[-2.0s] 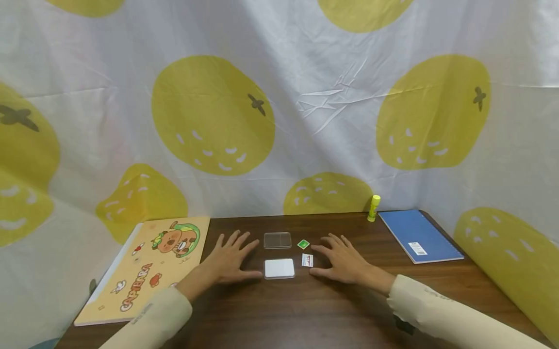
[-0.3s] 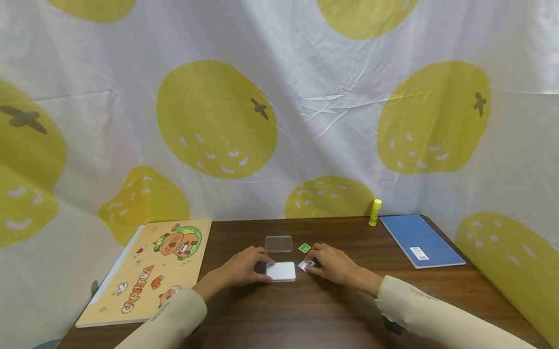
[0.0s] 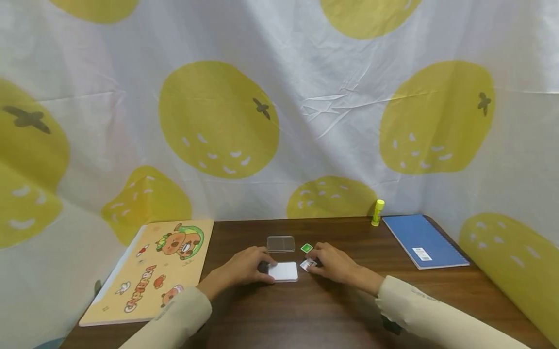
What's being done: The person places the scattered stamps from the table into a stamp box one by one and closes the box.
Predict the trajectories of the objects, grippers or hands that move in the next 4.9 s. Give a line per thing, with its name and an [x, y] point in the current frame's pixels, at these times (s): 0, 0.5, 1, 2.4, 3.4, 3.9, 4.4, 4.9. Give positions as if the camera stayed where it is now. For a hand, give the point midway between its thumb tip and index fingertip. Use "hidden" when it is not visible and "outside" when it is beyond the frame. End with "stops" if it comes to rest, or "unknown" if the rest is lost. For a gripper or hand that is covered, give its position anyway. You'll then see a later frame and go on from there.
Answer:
white stamp with red picture: [307, 265] [308, 265] [308, 266] [299, 258] [284, 268] [280, 269] stops
right hand: [309, 258] [310, 257] [312, 256] [304, 250] [290, 258] [287, 260] stops

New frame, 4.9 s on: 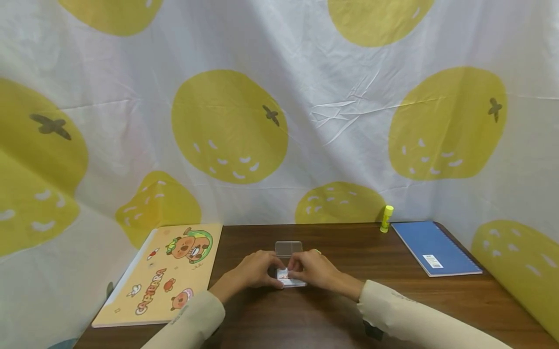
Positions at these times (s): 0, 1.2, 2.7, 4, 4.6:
right hand: [292, 267] [293, 268] [298, 259] [315, 245] [317, 251]

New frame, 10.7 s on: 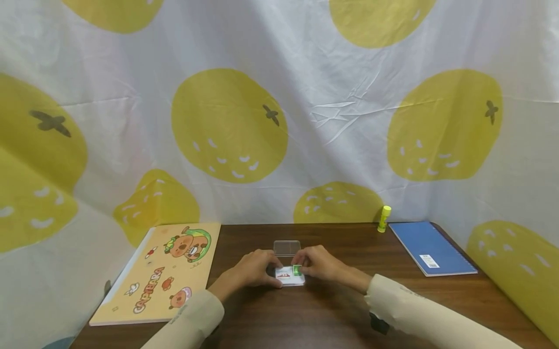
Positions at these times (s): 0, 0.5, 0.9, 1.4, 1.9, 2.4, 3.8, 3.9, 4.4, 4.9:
left hand: [285, 271] [285, 271] [285, 271] [285, 271] [285, 271] [279, 260] [276, 244] [278, 244] [280, 245] [282, 250]
right hand: [299, 262] [298, 263] [301, 264] [301, 265] [301, 264] [308, 246] [309, 245] [307, 244] [299, 244] [298, 248]

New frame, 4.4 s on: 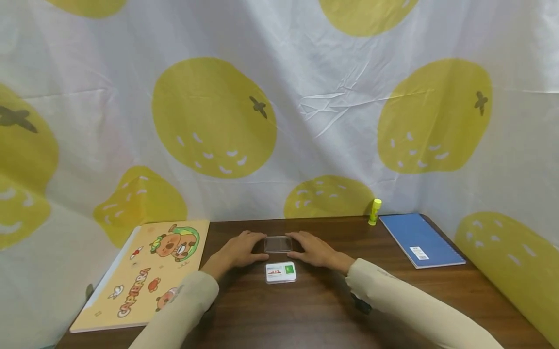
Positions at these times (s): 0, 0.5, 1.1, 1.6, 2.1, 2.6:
clear plastic box lid: [279, 244] [277, 248] [279, 248] [281, 260] [281, 271] [281, 274]
left hand: [271, 242] [272, 247] [272, 248] [272, 258] [273, 266] [274, 271]
right hand: [290, 240] [289, 244] [291, 245] [292, 256] [292, 264] [293, 269]

